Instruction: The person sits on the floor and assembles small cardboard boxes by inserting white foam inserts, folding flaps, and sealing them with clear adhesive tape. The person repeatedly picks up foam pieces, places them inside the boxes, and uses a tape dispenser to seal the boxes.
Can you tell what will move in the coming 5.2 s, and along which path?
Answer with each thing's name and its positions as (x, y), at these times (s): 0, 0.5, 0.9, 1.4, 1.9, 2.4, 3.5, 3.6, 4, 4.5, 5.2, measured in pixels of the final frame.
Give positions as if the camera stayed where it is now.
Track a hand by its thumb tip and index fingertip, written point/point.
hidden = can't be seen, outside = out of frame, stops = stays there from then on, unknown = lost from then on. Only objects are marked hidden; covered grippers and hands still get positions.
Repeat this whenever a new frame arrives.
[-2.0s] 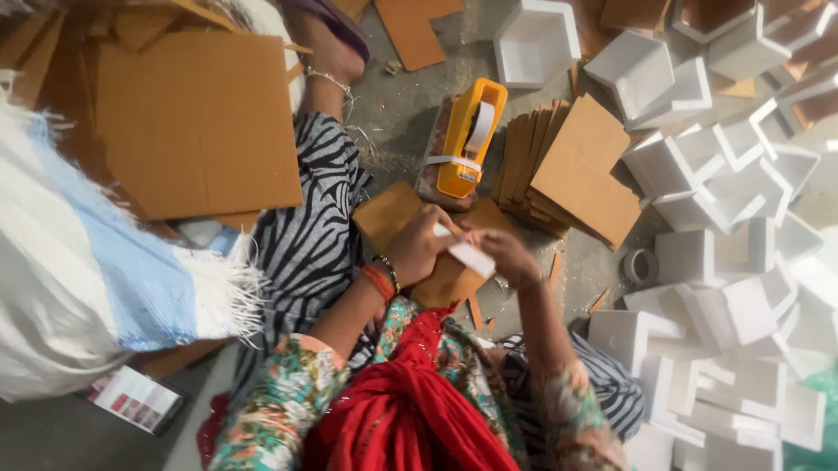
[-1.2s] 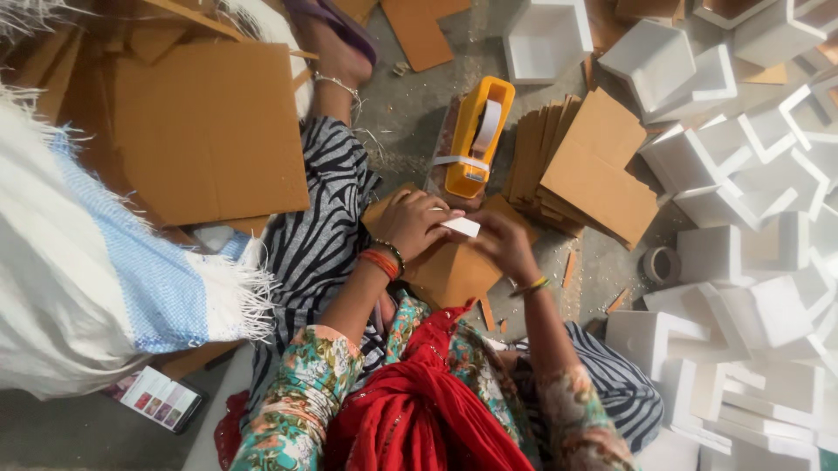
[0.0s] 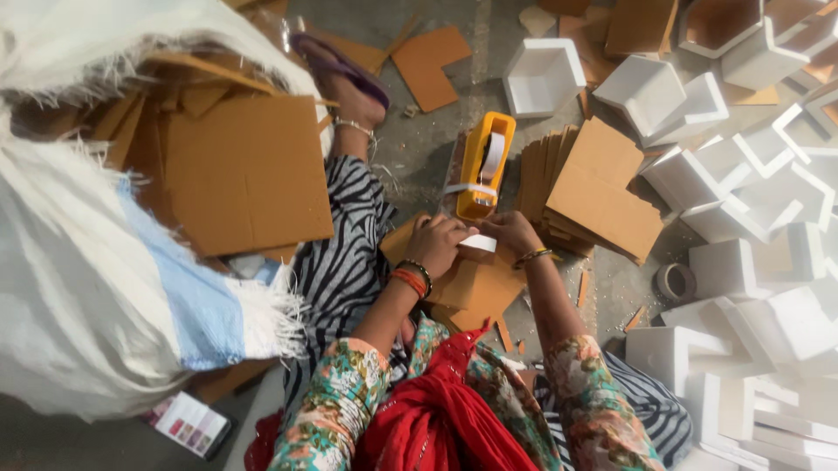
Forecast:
foam corner piece with brown cardboard cover: (471, 259) (469, 244) (465, 259) (466, 260) (467, 253) (474, 260) (478, 282) stops
left hand: (455, 246)/(477, 232) (444, 241)/(449, 222) (463, 269)/(460, 231) (465, 259)/(469, 238) (473, 254)/(470, 231) (459, 251)/(468, 230) (470, 261)/(458, 226) (466, 257)/(453, 230) (467, 246)/(463, 229) (458, 236)/(463, 233) (466, 241)/(463, 232)
right hand: (483, 224)/(484, 229) (499, 265)/(488, 254) (487, 263)/(492, 250) (495, 189)/(493, 193) (497, 205)/(491, 224) (470, 251)/(473, 233) (511, 255)/(507, 249) (510, 213)/(507, 209) (495, 232)/(490, 234) (498, 245)/(494, 240) (500, 237)/(508, 245)

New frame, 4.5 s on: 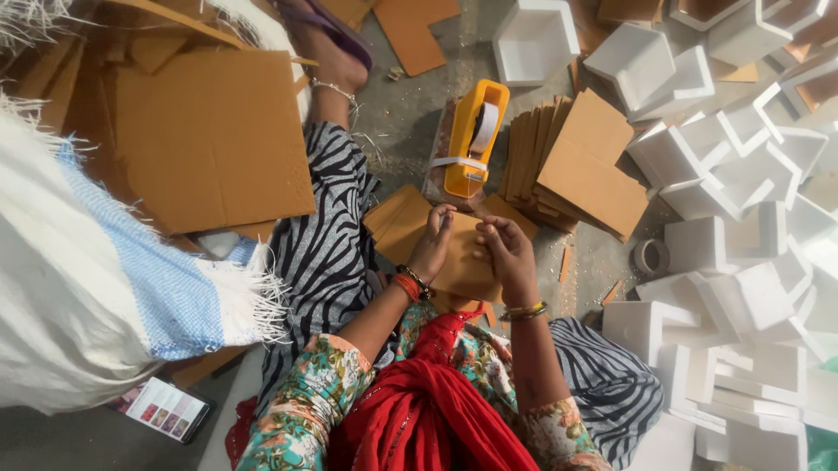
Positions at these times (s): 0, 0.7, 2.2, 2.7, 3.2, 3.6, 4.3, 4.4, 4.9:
foam corner piece with brown cardboard cover: (466, 256) (469, 256) (475, 265) (482, 275) (486, 289) (486, 291) (492, 296) (499, 297) (513, 284)
left hand: (447, 214)/(452, 210) (455, 219)/(452, 209) (476, 251)/(457, 216) (481, 278)/(472, 226) (471, 300)/(479, 239) (469, 253)/(477, 241) (486, 300)/(487, 259) (486, 307)/(491, 267) (492, 330)/(503, 309)
right hand: (490, 226)/(485, 220) (491, 216)/(499, 225) (464, 190)/(467, 197) (547, 259)/(535, 241) (513, 277)/(508, 254) (519, 313)/(503, 303) (516, 267)/(512, 258) (515, 270)/(513, 260) (507, 280)/(542, 237)

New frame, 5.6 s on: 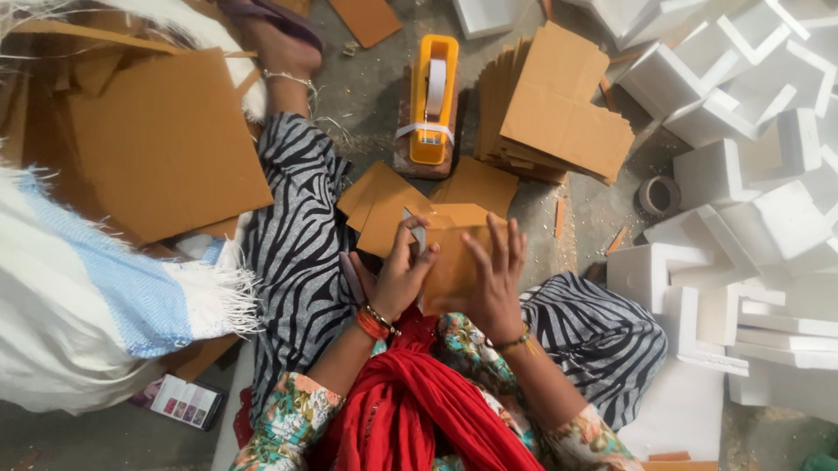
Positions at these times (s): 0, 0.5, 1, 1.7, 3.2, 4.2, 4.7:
foam corner piece with brown cardboard cover: (456, 256) (520, 223) hidden hidden hidden hidden hidden
white foam corner piece: (651, 276) (651, 276) (651, 276) (652, 286) (616, 239) stops
strip of white tape backing: hidden hidden hidden hidden hidden (424, 182) (489, 187)
left hand: (431, 244)/(428, 223) (406, 230)/(418, 226) (413, 242)/(406, 232) (407, 248)/(391, 188) (396, 227)/(382, 194) (436, 362)/(442, 355) (268, 163)/(260, 164)
right hand: (431, 301)/(472, 232) (556, 232)/(578, 213) (745, 90)/(750, 67) (679, 274)/(656, 255) (432, 130)/(432, 132) (464, 260)/(449, 248) (498, 266)/(489, 257)

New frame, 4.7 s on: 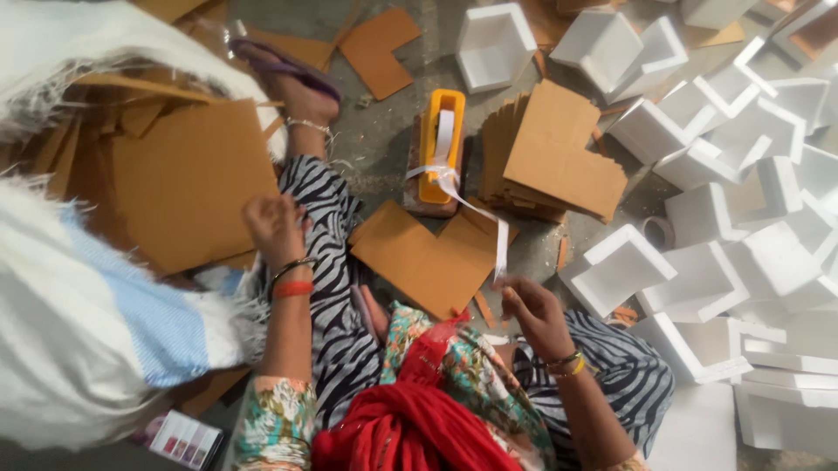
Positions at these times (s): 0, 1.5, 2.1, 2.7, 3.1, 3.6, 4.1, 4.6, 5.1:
nearly empty white tape roll: (444, 135) (409, 270) (394, 291) (401, 279) (415, 279) (461, 289) (419, 268) (448, 279) (446, 251)
black tape dispenser spool: hidden (407, 271) (404, 292) (417, 280) (431, 279) (468, 289) (417, 271) (441, 288) (407, 318)
strip of white tape backing: (487, 218) (502, 261) outside outside outside outside outside hidden hidden
left hand: (285, 194)/(277, 195) (378, 244)/(402, 250) (377, 264)/(395, 272) (389, 252)/(406, 260) (401, 251)/(418, 258) (448, 273)/(450, 267) (422, 272)/(412, 248) (438, 275)/(434, 261) outside
right hand: (496, 292)/(488, 284) (607, 308)/(607, 311) outside outside outside (489, 307)/(494, 276) (431, 281)/(437, 260) (456, 279)/(461, 271) (434, 241)/(440, 237)

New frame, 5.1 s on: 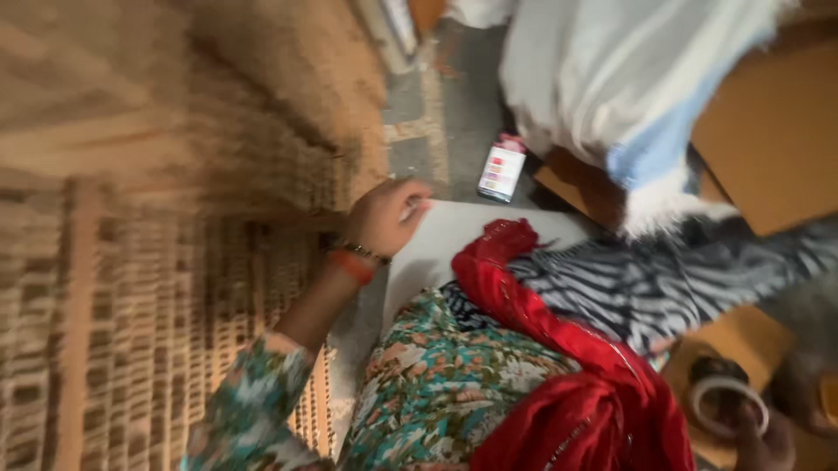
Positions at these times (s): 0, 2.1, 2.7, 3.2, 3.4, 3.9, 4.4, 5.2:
nearly empty white tape roll: (728, 407) (696, 411) (754, 458) stops
stack of clear tape rolls in wrapper: hidden outside outside (797, 380) (808, 398) (755, 403) (735, 385) (813, 388)
left hand: (423, 216)/(420, 209) outside (812, 377)/(794, 351) (742, 413)/(754, 408) (799, 425)/outside (780, 419)/outside (801, 380)/outside outside/(832, 379)
right hand: (743, 394)/(741, 397) (715, 428)/(729, 427) (655, 387)/(678, 377) (805, 408)/outside (821, 410)/outside (806, 424)/(802, 433) (778, 448)/(757, 431) (770, 423)/(821, 428)

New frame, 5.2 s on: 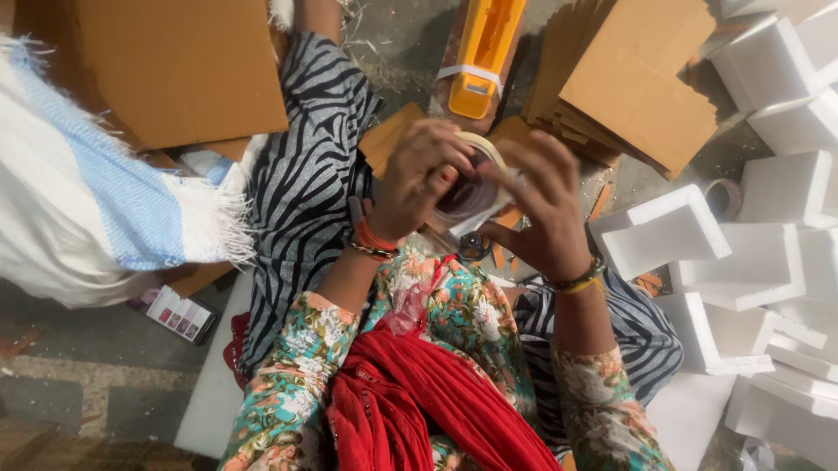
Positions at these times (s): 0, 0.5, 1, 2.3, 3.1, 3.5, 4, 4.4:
stack of clear tape rolls in wrapper: (461, 183) (428, 152) (437, 166) (477, 186) (457, 197) (395, 189) outside outside
single clear tape roll: hidden hidden hidden hidden (397, 191) (354, 266) (290, 377) (290, 377)
left hand: (450, 160)/(457, 165) (402, 124)/(405, 125) (468, 207)/(454, 188) (409, 219)/(398, 163) (456, 237)/(430, 155) (425, 243)/(360, 156) outside (25, 303)/outside
right hand: (485, 228)/(499, 193) (477, 215)/(466, 214) (437, 195)/(472, 134) (481, 225)/(519, 179) (447, 244)/(480, 165) (520, 193)/(556, 128) (623, 213)/(628, 208) (553, 166)/(557, 153)

